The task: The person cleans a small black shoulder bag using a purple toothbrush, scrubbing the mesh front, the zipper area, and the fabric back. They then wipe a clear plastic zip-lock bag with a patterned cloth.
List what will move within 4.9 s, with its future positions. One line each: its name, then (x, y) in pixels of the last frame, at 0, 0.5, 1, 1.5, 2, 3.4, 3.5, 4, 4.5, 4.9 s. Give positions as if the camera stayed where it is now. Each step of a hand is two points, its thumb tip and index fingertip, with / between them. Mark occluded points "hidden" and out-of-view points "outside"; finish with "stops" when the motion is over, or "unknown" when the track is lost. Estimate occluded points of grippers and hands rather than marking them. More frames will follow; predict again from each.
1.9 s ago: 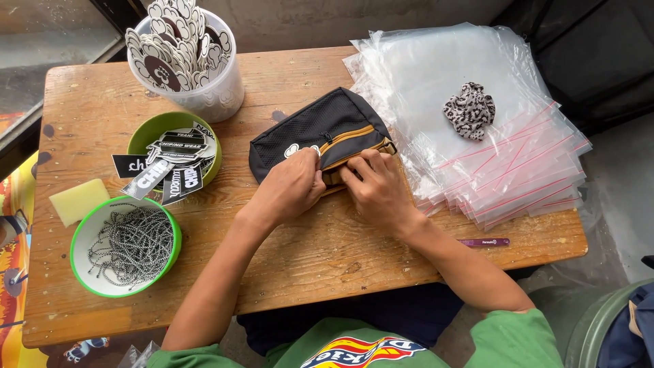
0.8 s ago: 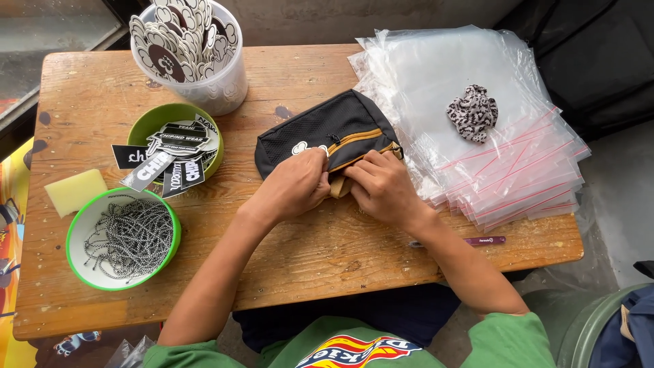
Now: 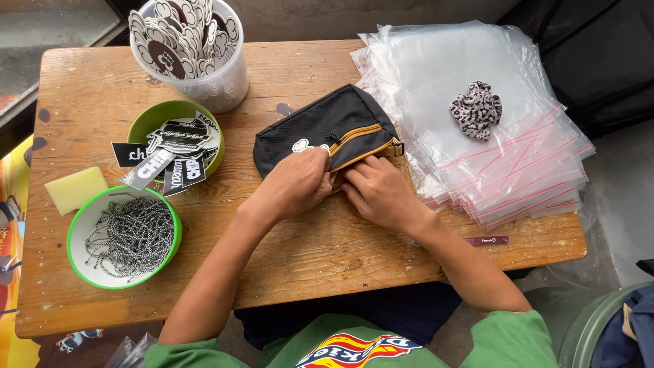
small black shoulder bag: (325, 136) (337, 139) (324, 136) (326, 143) (322, 147) (328, 158) (328, 159) (327, 176) stops
left hand: (329, 176)/(323, 170) (337, 183)/(332, 177) (328, 181)/(324, 171) (333, 189)/(335, 178) (308, 187)/(309, 176) (280, 191)/(273, 172) (288, 193)/(277, 167) (295, 173)/(297, 132) (281, 124)/(285, 113) (294, 135)/(290, 123)
right hand: (343, 185)/(347, 182) (355, 175)/(363, 181) (359, 181)/(364, 175) (377, 159)/(374, 146) (364, 179)/(370, 167) (343, 196)/(348, 192) (352, 172)/(351, 159) (342, 190)/(350, 177) stops

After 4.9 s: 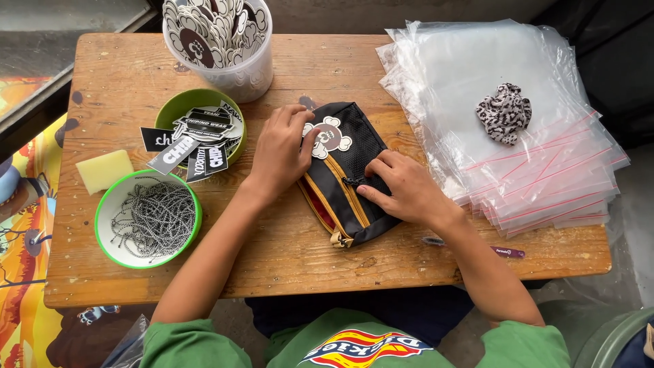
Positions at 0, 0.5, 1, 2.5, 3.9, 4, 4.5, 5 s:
small black shoulder bag: (345, 174) (345, 180) (345, 177) (341, 181) (386, 209) (384, 211) (457, 192) (618, 219)
left hand: (316, 130)/(312, 117) (339, 183)/(343, 147) (339, 182)/(343, 142) (311, 197)/(287, 165) (320, 239)/(308, 190) (318, 247)/(301, 194) (376, 208)/(365, 158) (415, 271)/(433, 243)
right hand: (360, 186)/(368, 177) (356, 179)/(357, 153) (340, 190)/(342, 148) (382, 200)/(397, 173) (475, 205)/(475, 200) (472, 203)/(472, 197) (551, 218)/(560, 202) outside

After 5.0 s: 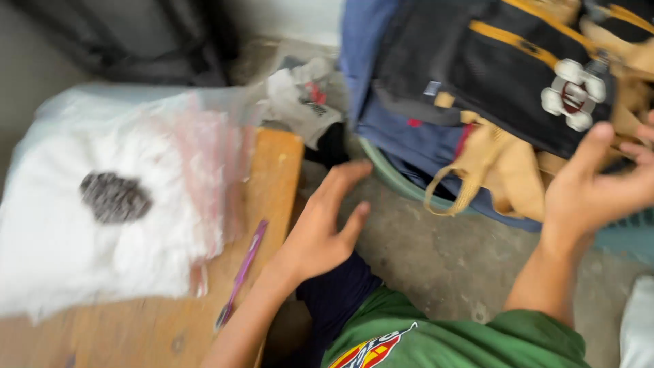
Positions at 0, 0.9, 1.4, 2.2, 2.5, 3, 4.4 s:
stack of clear zip-lock bags: (123, 199) (387, 14) (390, 10) outside outside outside outside
left hand: (364, 205)/(371, 170) (339, 98)/(345, 91) (357, 98)/(362, 81) (364, 81)/(372, 77) (367, 77)/(375, 69) (361, 83)/(367, 73) (374, 72)/(379, 63)
right hand: (613, 127)/(636, 130) (380, 80)/(381, 69) (381, 71)/(392, 58) (421, 31)/(420, 47) outside/(458, 4) outside/(464, 0) (450, 17)/(455, 21)

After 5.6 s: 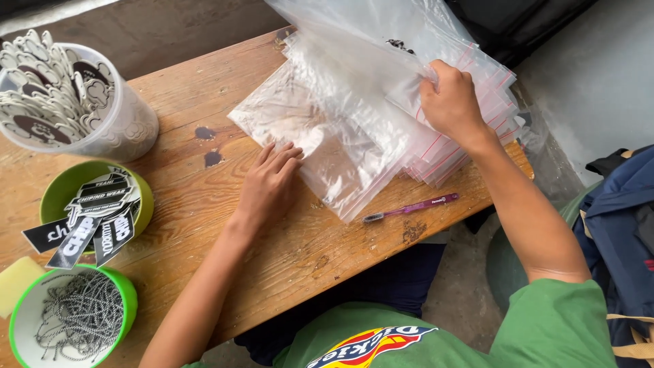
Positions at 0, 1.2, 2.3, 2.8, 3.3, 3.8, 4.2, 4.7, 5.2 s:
purple toothbrush: (411, 209) (391, 217) (269, 296) (273, 268) (416, 201) (374, 230) stops
black-and-white patterned cloth: (400, 47) (400, 47) (400, 47) (400, 47) (400, 47) (386, 69) (285, 145) (258, 275) (250, 239)
single clear zip-lock bag: (325, 138) (262, 188) (262, 187) (260, 185) (270, 181) (265, 187) (263, 186) (267, 184) (257, 190)
stack of clear zip-lock bags: (404, 66) (385, 92) stops
left hand: (290, 170)/(301, 164) (234, 227)/(229, 201) (234, 222)/(240, 202) (235, 222)/(240, 201) (241, 217)/(246, 195) (223, 222)/(229, 190) (227, 212)/(217, 182) (230, 213)/(220, 183) (263, 267)/(196, 217)
right hand: (434, 85)/(442, 92) (400, 220)/(393, 202) (307, 279)/(298, 284) (317, 249)/(301, 251) (433, 200)/(430, 195) (378, 76)/(386, 53) (288, 152)/(268, 133) (267, 283)/(248, 279) (261, 251)/(237, 240)

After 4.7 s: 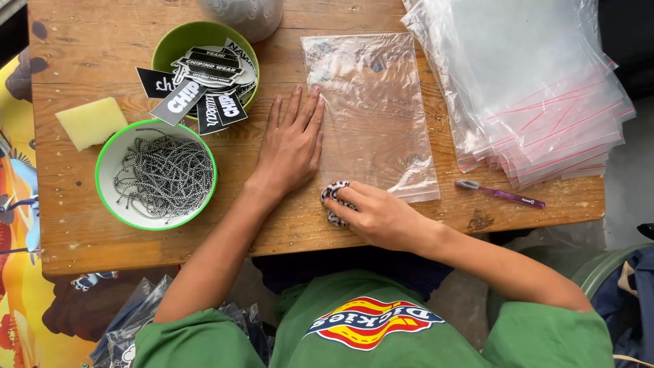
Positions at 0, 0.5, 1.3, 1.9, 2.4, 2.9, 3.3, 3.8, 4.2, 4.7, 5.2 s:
black-and-white patterned cloth: (339, 203) (332, 168) (323, 112) (360, 18) (380, 48) (367, 96) (353, 137) (393, 131) (424, 146) (419, 160) (348, 184)
left hand: (320, 136)/(324, 101) (337, 199)/(303, 123) (342, 199)/(307, 129) (340, 202)/(340, 152) (340, 201)/(340, 152) (340, 202)/(340, 154) (341, 203)/(341, 155) (342, 203)/(341, 155) (344, 202)/(343, 154) (341, 205)/(338, 152) (322, 176)/(322, 137)
right hand: (347, 215)/(328, 204) (335, 184)/(321, 164) (326, 124)/(321, 102) (362, 28)/(362, 13) (388, 43)/(391, 51) (368, 104)/(371, 102) (361, 153)/(362, 138) (391, 140)/(395, 135) (420, 160)/(426, 142) (418, 177)/(421, 154) (356, 192)/(336, 185)

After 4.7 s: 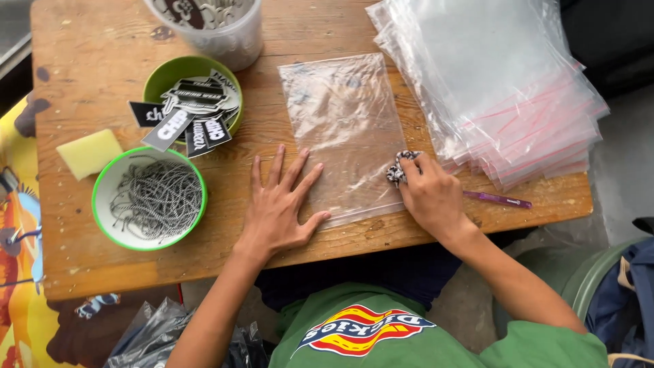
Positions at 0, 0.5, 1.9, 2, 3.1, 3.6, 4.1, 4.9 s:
black-and-white patterned cloth: (403, 169) (334, 195) (289, 57) (297, 92) (336, 117) (346, 129) (370, 104) (346, 197)
left hand: (329, 216)/(323, 166) (307, 189)/(306, 152) (322, 213)/(309, 156) (323, 213)/(309, 157) (324, 215)/(316, 167) stops
right hand: (404, 185)/(404, 163) (342, 202)/(323, 197) (302, 49)/(293, 50) (300, 91)/(301, 84) (346, 127)/(339, 120) (358, 137)/(355, 128) (375, 116)/(376, 104) (344, 211)/(335, 196)

